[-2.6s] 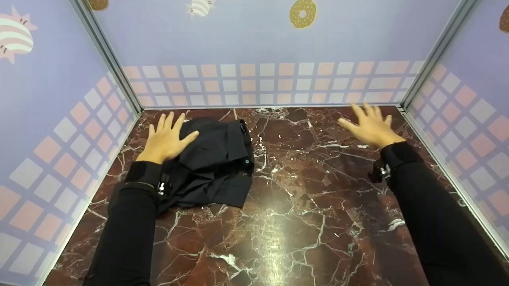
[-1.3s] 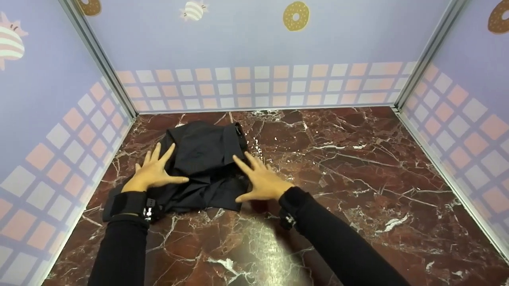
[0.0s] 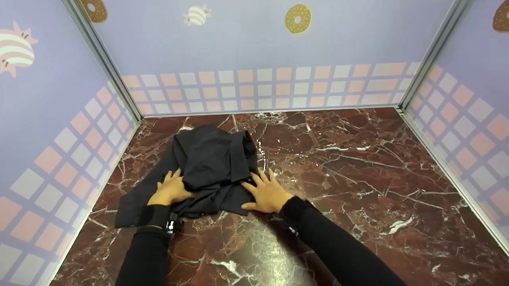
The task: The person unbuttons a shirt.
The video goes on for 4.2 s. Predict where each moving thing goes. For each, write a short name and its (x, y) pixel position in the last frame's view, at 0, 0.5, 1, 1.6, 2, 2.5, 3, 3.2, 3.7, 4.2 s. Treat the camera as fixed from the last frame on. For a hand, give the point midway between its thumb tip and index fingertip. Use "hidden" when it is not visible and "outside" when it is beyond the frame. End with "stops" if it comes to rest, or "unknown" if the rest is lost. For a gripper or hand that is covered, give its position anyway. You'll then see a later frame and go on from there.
black button-up shirt: (205, 175) (221, 178) (238, 180) (263, 186) (271, 181) (255, 187) (264, 189) (259, 183) (243, 188) (244, 190)
left hand: (191, 182) (206, 185) (225, 189) (254, 194) (267, 175) (280, 174) (262, 158) (248, 135) (201, 139) (202, 148)
right hand: (239, 190) (255, 196) (279, 200) (306, 204) (307, 203) (307, 203) (314, 208) (314, 206) (310, 201) (288, 160)

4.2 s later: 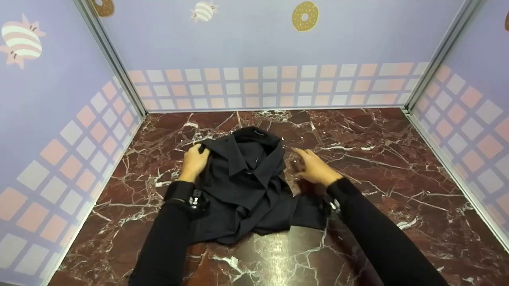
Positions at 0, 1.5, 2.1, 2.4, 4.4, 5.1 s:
black button-up shirt: (247, 188) (270, 173) (272, 187) (272, 189) (290, 183) (288, 172)
left hand: (206, 144) (214, 125) (248, 160) (246, 186) (245, 138) (228, 108)
right hand: (292, 158) (324, 99) (299, 171) (299, 191) (329, 134) (336, 108)

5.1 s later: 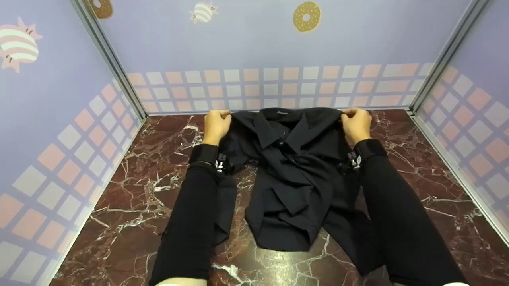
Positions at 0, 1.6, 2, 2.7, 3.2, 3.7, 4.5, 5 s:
black button-up shirt: (289, 176) (284, 178) (279, 190) (284, 200) (290, 198) (292, 197) (290, 197) (288, 199)
left hand: (228, 111) (244, 183) (216, 207) (257, 184) (231, 167) (236, 172) (273, 214) (261, 239)
right hand: (339, 111) (313, 150) (310, 160) (311, 193) (349, 172) (339, 161) (304, 209) (299, 229)

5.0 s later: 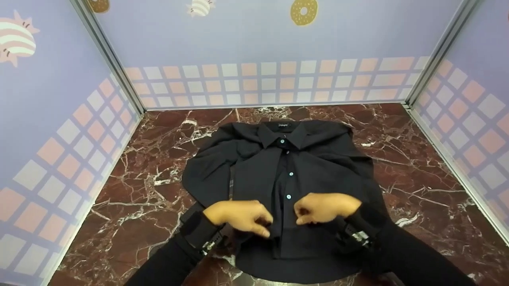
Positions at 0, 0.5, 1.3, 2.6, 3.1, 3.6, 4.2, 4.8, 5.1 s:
black button-up shirt: (286, 191) (288, 192) (279, 180) stops
right hand: (298, 219) (298, 183) unknown

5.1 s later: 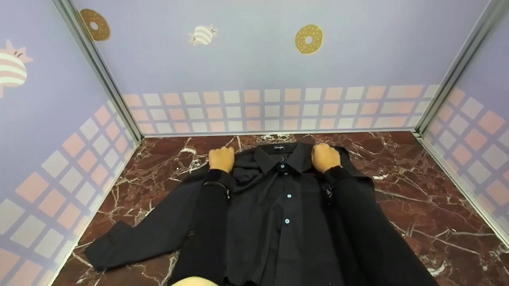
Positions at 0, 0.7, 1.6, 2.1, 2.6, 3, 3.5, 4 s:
left hand: (227, 148) (251, 149) unknown
right hand: (312, 148) (347, 146) (387, 179) (378, 166) (393, 175) (428, 166) unknown

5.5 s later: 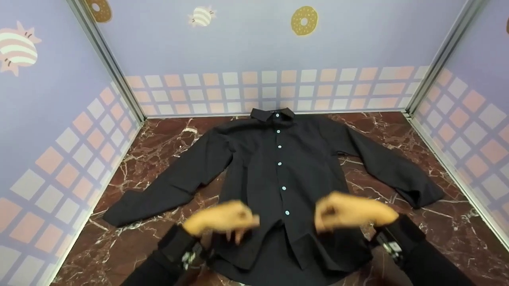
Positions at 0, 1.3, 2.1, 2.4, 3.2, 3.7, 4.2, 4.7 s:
black button-up shirt: (282, 189) (284, 193) (282, 185) (282, 188) (281, 198) (281, 199) (281, 188) (281, 202)
left hand: (249, 214) (246, 168) (259, 136) (257, 132) (261, 168) (279, 157) (284, 133) (276, 173)
right hand: (316, 223) (309, 171) (284, 130) (288, 131) (293, 163) (289, 166) (290, 153) (282, 179)

